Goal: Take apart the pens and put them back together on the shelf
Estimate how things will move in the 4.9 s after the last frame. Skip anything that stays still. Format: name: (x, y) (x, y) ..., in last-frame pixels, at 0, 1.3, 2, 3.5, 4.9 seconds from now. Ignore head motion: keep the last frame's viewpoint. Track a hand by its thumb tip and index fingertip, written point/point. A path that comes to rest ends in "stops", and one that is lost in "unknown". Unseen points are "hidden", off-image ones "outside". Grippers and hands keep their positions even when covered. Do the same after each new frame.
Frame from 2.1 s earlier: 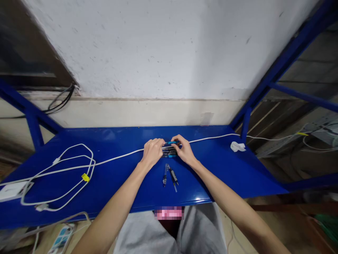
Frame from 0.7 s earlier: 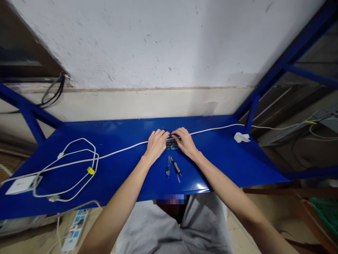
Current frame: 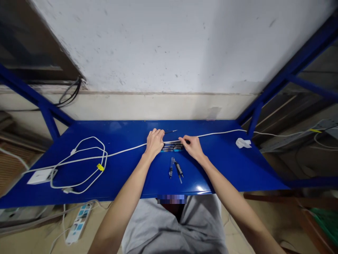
blue pen grip section: hidden (179, 154) (181, 156) (192, 164) (192, 164)
clear pen barrel with blue clicker: hidden hidden hidden (171, 142) (164, 152)
thin pen refill: (171, 132) (172, 135) (176, 140) (184, 140) (176, 164)
left hand: (162, 134)/(164, 137) (162, 137)/(165, 140) (168, 139)/(168, 144) (174, 140)/(174, 140) (168, 138)/(164, 144)
right hand: (179, 138)/(181, 145) (172, 161)/(174, 160) (181, 159)/(179, 158) (191, 129)/(189, 129) (172, 158)/(178, 155)

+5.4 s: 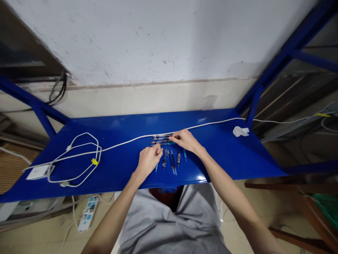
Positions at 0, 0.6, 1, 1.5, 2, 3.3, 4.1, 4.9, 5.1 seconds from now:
clear pen barrel with blue clicker: (157, 166) (163, 163) stops
clear pen with blue clicker: (165, 144) (165, 144) (165, 144) (165, 144) (162, 141) (166, 129) (165, 129) hidden hidden
blue pen grip section: (171, 143) (171, 143) (171, 143) (171, 143) hidden (173, 129) (176, 130) hidden hidden
left hand: (161, 149)/(157, 155) (163, 124)/(159, 133) (163, 128)/(160, 137) (161, 128)/(158, 136) (160, 127)/(158, 135) (163, 128)/(161, 135) (165, 129)/(165, 134) (169, 132)/(169, 132) (166, 130)/(166, 132)
right hand: (168, 137)/(175, 143) (181, 159)/(184, 145) (175, 164)/(177, 151) (174, 146)/(173, 140) (169, 142)/(170, 141) (170, 129)/(170, 127) (176, 130)/(174, 130) stops

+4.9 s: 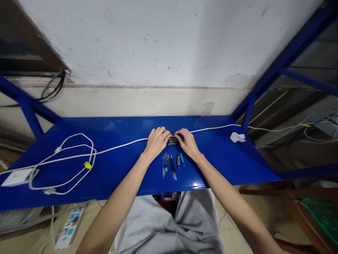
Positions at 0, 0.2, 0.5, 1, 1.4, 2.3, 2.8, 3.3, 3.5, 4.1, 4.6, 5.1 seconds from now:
clear pen with blue clicker: hidden hidden hidden hidden hidden hidden hidden hidden hidden hidden (167, 136) (158, 132)
blue pen grip section: hidden hidden hidden hidden (177, 132) (175, 143) (174, 150) (175, 151) (174, 155) (188, 152) (185, 159) (185, 159)
thin pen refill: hidden hidden (170, 133) (169, 131) (169, 131) (171, 132) (172, 131) (173, 131) (172, 131) (176, 135) (174, 136) (177, 145)
left hand: (170, 135)/(170, 135) (167, 133)/(167, 136) (163, 132)/(164, 135) (160, 131)/(161, 134) (160, 131)/(162, 135) (161, 132)/(163, 135) (161, 132)/(163, 135) (161, 131)/(163, 135) (160, 131)/(163, 135) (166, 133)/(167, 137) (168, 133)/(170, 136) (163, 128)/(164, 127)
right hand: (176, 135)/(175, 136) (178, 134)/(176, 135) (178, 132)/(177, 135) (178, 133)/(178, 137) (176, 134)/(177, 139) (170, 142)/(170, 143) (165, 157)/(166, 158) (167, 158)/(166, 159) (166, 162)/(167, 163) (187, 151)/(184, 147) (180, 127)/(179, 128) (174, 137)/(176, 133)

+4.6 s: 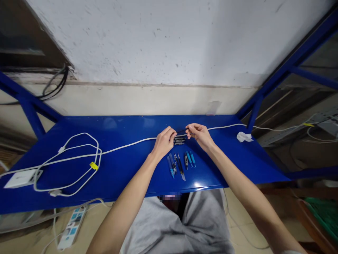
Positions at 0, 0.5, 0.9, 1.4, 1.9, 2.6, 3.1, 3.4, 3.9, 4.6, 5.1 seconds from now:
clear pen with blue clicker: (175, 136) (165, 131) (158, 167) (165, 171) stops
thin pen refill: (181, 135) (184, 145) (183, 158) (182, 164) stops
clear pen with black clicker: (178, 144) (178, 144) (178, 144) (178, 144) (180, 140) (186, 134) (186, 125) (182, 128) (183, 131) (181, 135) (181, 133)
left hand: (176, 133)/(178, 135) (170, 128)/(171, 127) (162, 148)/(160, 152) (168, 149)/(166, 153) (169, 147)/(169, 149) (169, 144)/(168, 147) (180, 126)/(181, 125) (176, 130)/(175, 133) (179, 131)/(180, 130) (173, 135)/(174, 136) (174, 133)/(174, 135)
right hand: (189, 126)/(187, 128) (183, 136)/(183, 132) (179, 150)/(180, 146) (178, 147)/(180, 145) (180, 141)/(180, 141) (188, 126)/(188, 130) (189, 121)/(190, 126) (184, 126)/(185, 132) (184, 129)/(182, 132) (180, 133)/(179, 133) (179, 134)/(178, 132)

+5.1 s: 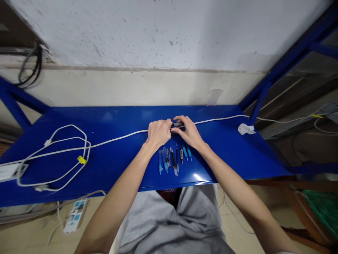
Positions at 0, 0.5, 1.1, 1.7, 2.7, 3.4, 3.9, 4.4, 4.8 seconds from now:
gray pen grip section: (178, 124) hidden hidden (188, 126) (185, 129) (184, 129) (183, 129) (179, 141) (177, 148)
left hand: (169, 125)/(169, 127) (169, 125)/(169, 127) (173, 122)/(171, 125) (164, 119)/(166, 124) (165, 121)/(168, 124) stops
right hand: (174, 125)/(173, 123) (175, 125)/(173, 127) (180, 123)/(175, 123) (180, 122)/(184, 130) (174, 126)/(177, 132) (174, 129)/(174, 133) (172, 132)/(174, 133) (169, 147)/(172, 148) (170, 153)/(170, 156)

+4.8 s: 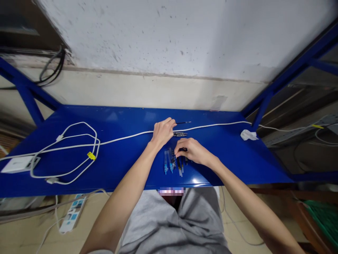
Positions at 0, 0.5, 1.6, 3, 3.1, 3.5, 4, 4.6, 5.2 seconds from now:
gray pen grip section: (183, 150) (203, 142) (197, 155) stops
thin pen refill: (183, 123) (184, 123) (185, 135) (182, 158) stops
clear pen with gray grip: (180, 135) (180, 135) (180, 135) (171, 135) (173, 135) (181, 125) (177, 130) stops
left hand: (173, 123)/(174, 128) (174, 124)/(175, 128) (175, 121)/(178, 115) (166, 142)/(163, 145) (166, 140)/(164, 142) (177, 127)/(177, 124) (170, 130)/(170, 134) stops
right hand: (175, 154)/(175, 157) (199, 142)/(195, 138) (188, 125)/(188, 120) (180, 137)/(182, 135) (180, 136)/(182, 135) (188, 121)/(187, 126) (184, 128)/(182, 130) (181, 128)/(180, 127) (179, 127)/(177, 128)

